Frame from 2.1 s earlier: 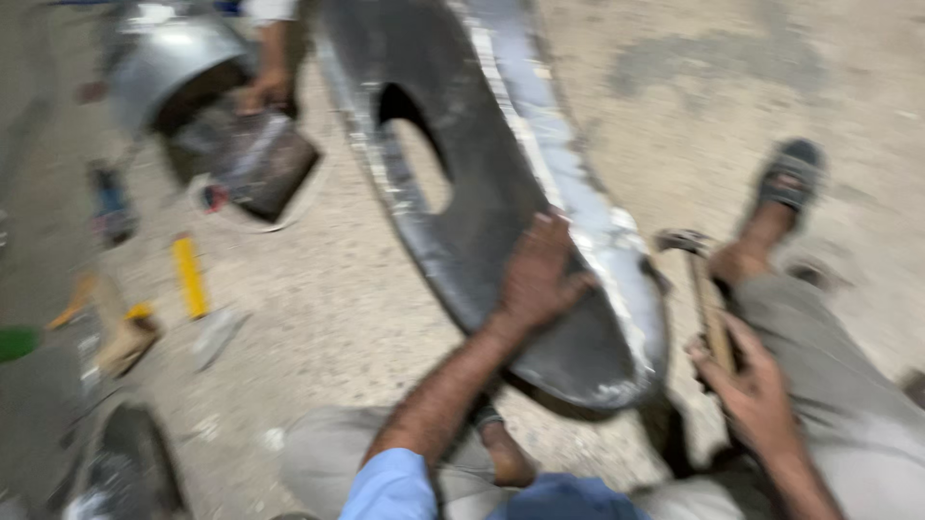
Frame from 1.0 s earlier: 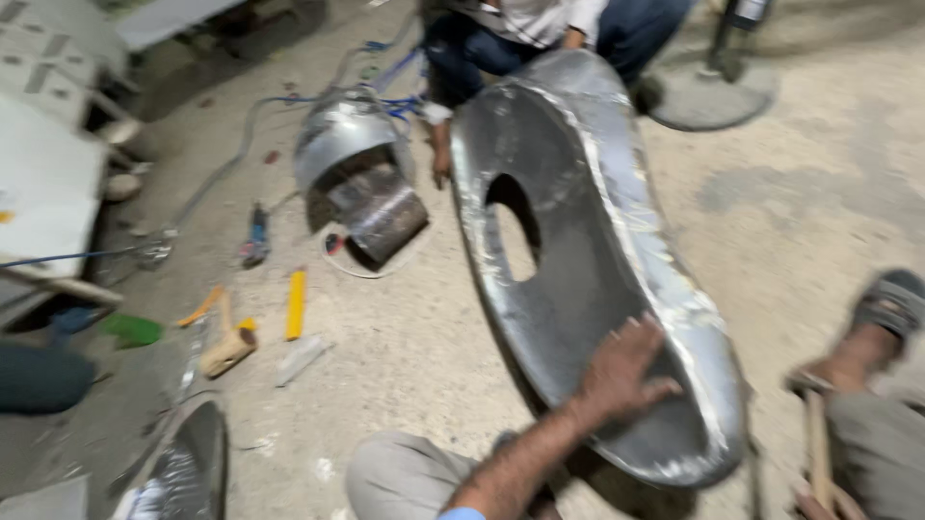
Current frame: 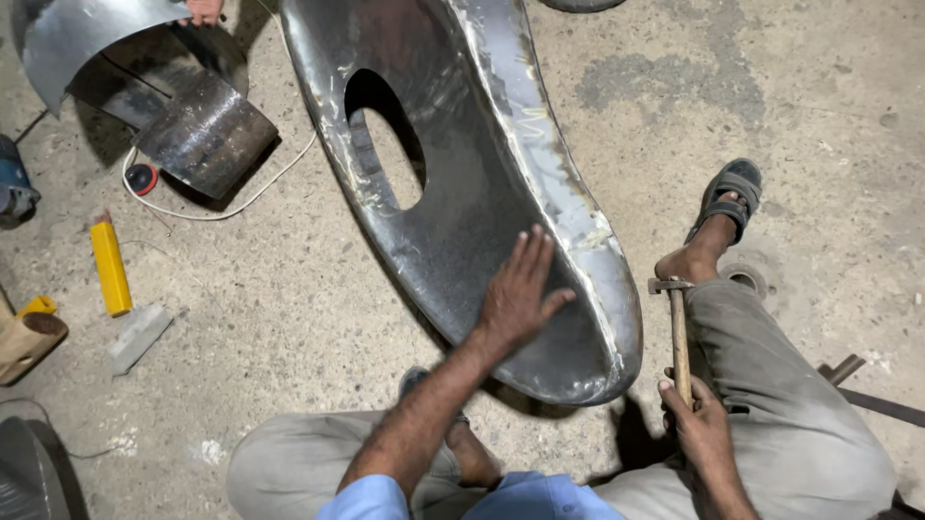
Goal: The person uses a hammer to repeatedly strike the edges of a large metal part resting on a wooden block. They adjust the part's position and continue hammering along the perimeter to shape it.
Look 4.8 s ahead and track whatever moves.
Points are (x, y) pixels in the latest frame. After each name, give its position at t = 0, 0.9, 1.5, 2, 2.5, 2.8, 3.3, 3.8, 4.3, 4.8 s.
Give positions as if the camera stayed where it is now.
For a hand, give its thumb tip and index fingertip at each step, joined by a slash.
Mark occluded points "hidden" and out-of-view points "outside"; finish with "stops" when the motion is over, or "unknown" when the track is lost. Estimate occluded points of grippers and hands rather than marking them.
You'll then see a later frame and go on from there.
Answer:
small wooden-handled hammer: (679, 339) (650, 327) (642, 328) (659, 340) (659, 336) (643, 328) (640, 313) (690, 325) (652, 364) (621, 391)
large welded metal shell with oval hole: (460, 173) (471, 132) (460, 193) (460, 199) (448, 203) (426, 172) (422, 183) (452, 193) (484, 205) (489, 218)
left hand: (572, 295)/(542, 234) (556, 262)/(522, 205) (576, 251)/(540, 208) (581, 282)/(549, 243) (599, 414)/(589, 347) (537, 397)/(565, 353) (549, 404)/(575, 368) (566, 422)/(586, 365) (574, 403)/(564, 353) (572, 378)/(568, 334)
right hand: (664, 382)/(665, 372) (634, 371)/(631, 369) (621, 368)/(621, 362) (638, 387)/(635, 376) (640, 382)/(642, 374) (626, 365)/(628, 370) (632, 348)/(623, 348) (674, 382)/(665, 368) (678, 403)/(640, 422) (648, 422)/(620, 451)

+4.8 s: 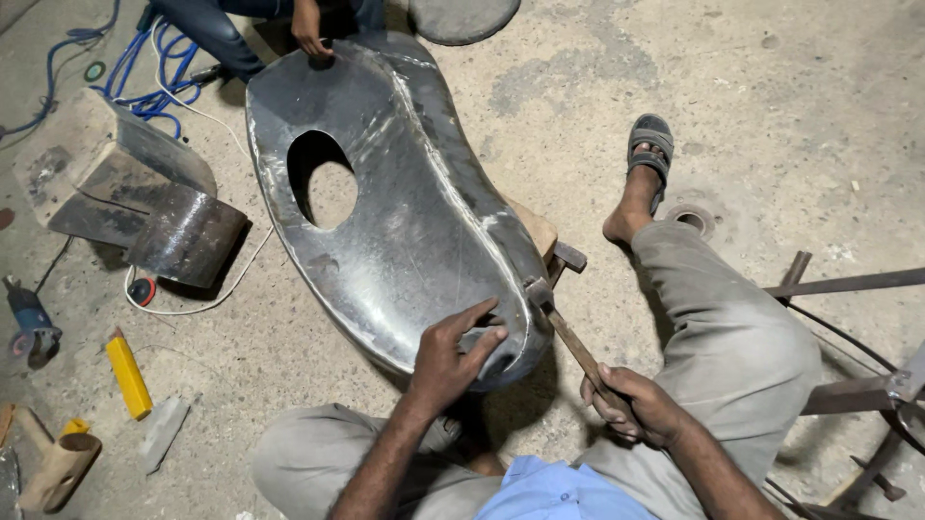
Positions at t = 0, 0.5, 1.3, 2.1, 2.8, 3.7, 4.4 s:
small wooden-handled hammer: (574, 344) (579, 351) (602, 321) (596, 330) (585, 338) stops
large welded metal shell with oval hole: (397, 214) (370, 199) (391, 210) (385, 209) (394, 207) (408, 188) (401, 198)
left hand: (503, 330)/(495, 295) (514, 331)/(502, 301) (462, 302)/(421, 269) (481, 322)/(451, 277) (473, 317)/(437, 269) (472, 314)/(451, 272) (472, 313)/(452, 273)
right hand: (603, 364)/(587, 399) (587, 393)/(588, 406) (594, 360)/(597, 365) (588, 354)/(598, 368) (577, 358)/(585, 372) (568, 359)/(576, 374) (573, 360)/(584, 374)

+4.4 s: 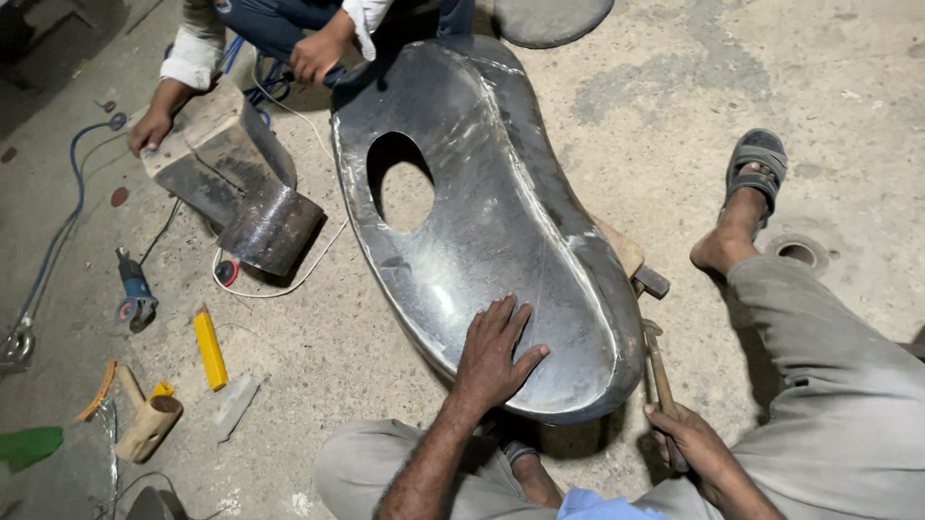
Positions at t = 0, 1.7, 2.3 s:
large welded metal shell with oval hole: (480, 231) (472, 254) (472, 254)
left hand: (544, 351)/(524, 307) (293, 290)/(283, 267) (400, 381)/(389, 362)

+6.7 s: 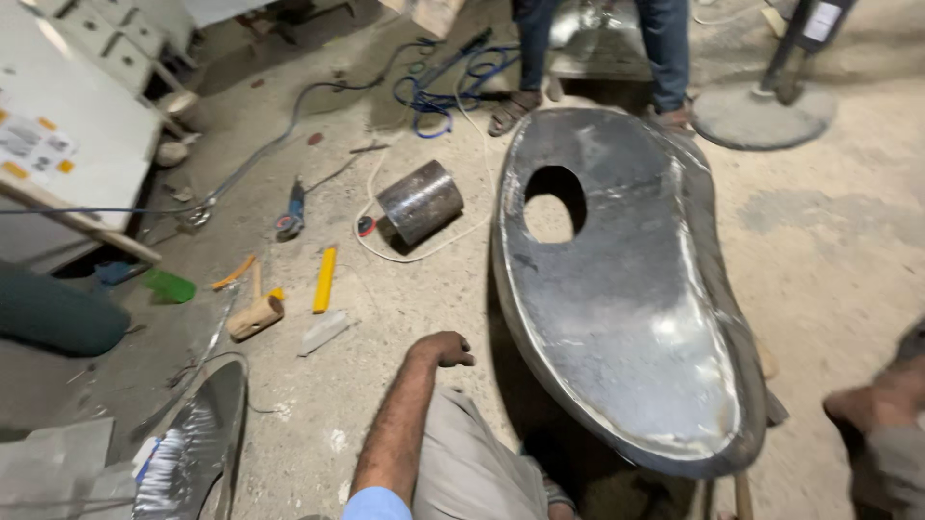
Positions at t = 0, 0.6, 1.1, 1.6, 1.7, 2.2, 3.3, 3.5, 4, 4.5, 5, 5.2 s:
small wooden-handled hammer: (743, 495) (748, 495) (738, 496) (729, 503) (731, 506) (732, 492) (746, 485) (754, 490) (775, 492) (782, 509) (776, 518) (786, 500)
large welded metal shell with oval hole: (624, 282) (624, 282) (624, 282) (613, 274) (621, 272) (624, 269) (645, 272) (649, 273) (642, 261) (612, 255) stops
left hand: (470, 363)/(464, 348) (466, 361)/(457, 350) (473, 359)/(462, 347) (574, 375)/(566, 348) (602, 410)/(595, 374) outside/(667, 475) (661, 457)/(683, 444) (646, 448)/(663, 435) (607, 416)/(611, 390) (574, 401)/(580, 358) (540, 424)/(536, 369) (545, 464)/(547, 428)
right hand: (710, 488)/(711, 502) (723, 515)/outside (717, 514)/outside (709, 519)/outside (711, 519)/outside (711, 518)/outside (717, 511)/(703, 506) (725, 512)/(709, 506) (742, 509)/(724, 503) outside outside outside

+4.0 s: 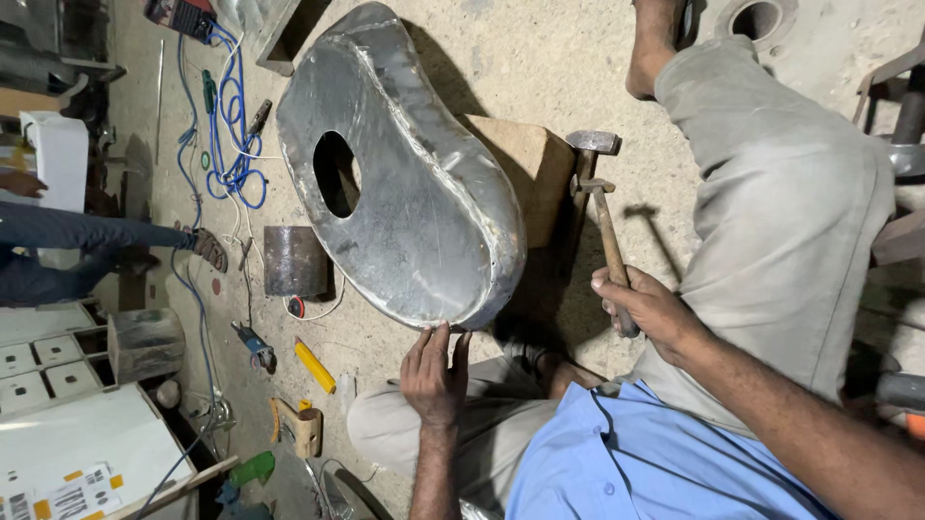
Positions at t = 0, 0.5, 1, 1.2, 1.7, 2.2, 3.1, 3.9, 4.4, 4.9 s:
small wooden-handled hammer: (608, 243) (624, 247) (628, 255) (606, 251) (584, 267) (557, 189) (537, 193) (539, 201) (533, 202) (549, 193)
large welded metal shell with oval hole: (400, 176) (390, 189) (390, 189) (390, 189) (390, 189) (390, 189) (400, 207) (400, 212) stops
left hand: (465, 336)/(443, 323) (450, 343)/(411, 323) (462, 370)/(418, 345) (491, 390)/(471, 364) (492, 384)/(484, 369) (398, 332)/(368, 331) (392, 334)/(411, 320) (398, 337)/(416, 321) (398, 337)/(418, 321) (398, 340)/(415, 329)
right hand: (597, 283)/(595, 284) (610, 285)/(612, 288) (623, 282)/(628, 284) (614, 292)/(615, 286) (616, 335)/(620, 322) (582, 279)/(593, 262) (549, 272)/(563, 238) (552, 274)/(569, 252) (550, 276)/(567, 254) (550, 270)/(563, 245)

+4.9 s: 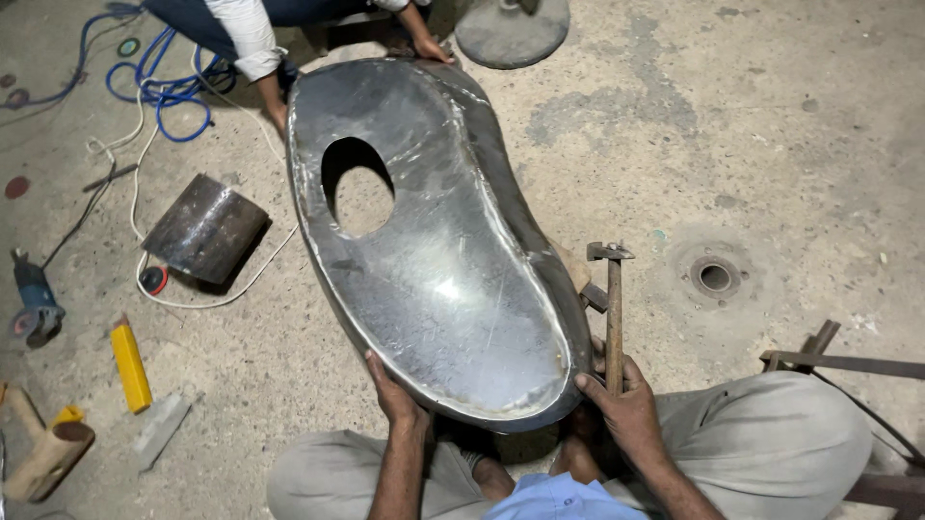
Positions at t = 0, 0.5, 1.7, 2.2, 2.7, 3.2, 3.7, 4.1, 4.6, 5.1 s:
small wooden-handled hammer: (614, 313) (585, 315) (566, 313) (566, 315) (571, 308) (567, 310) (590, 305) (570, 284) (570, 301) (574, 284)
large welded metal shell with oval hole: (431, 243) (422, 220) (403, 216) (406, 226) (402, 218) (408, 215) (411, 217) (408, 217) (407, 229) (409, 234)
left hand: (368, 359)/(373, 355) (358, 362)/(390, 345) (365, 378)/(392, 359) (366, 385)/(394, 367) (371, 377)/(398, 346) (375, 377)/(401, 351) (375, 382)/(403, 353) (371, 375)/(399, 345) (369, 367)/(397, 341) (376, 372)/(406, 346)
right hand: (581, 377)/(597, 361) (559, 380)/(573, 353) (596, 367)/(587, 327) (601, 367)/(591, 331) (601, 366)/(598, 331) (602, 367)/(589, 328) (609, 358)/(601, 321) (608, 350)/(600, 311) (608, 353)/(599, 316) (602, 343)/(594, 309)

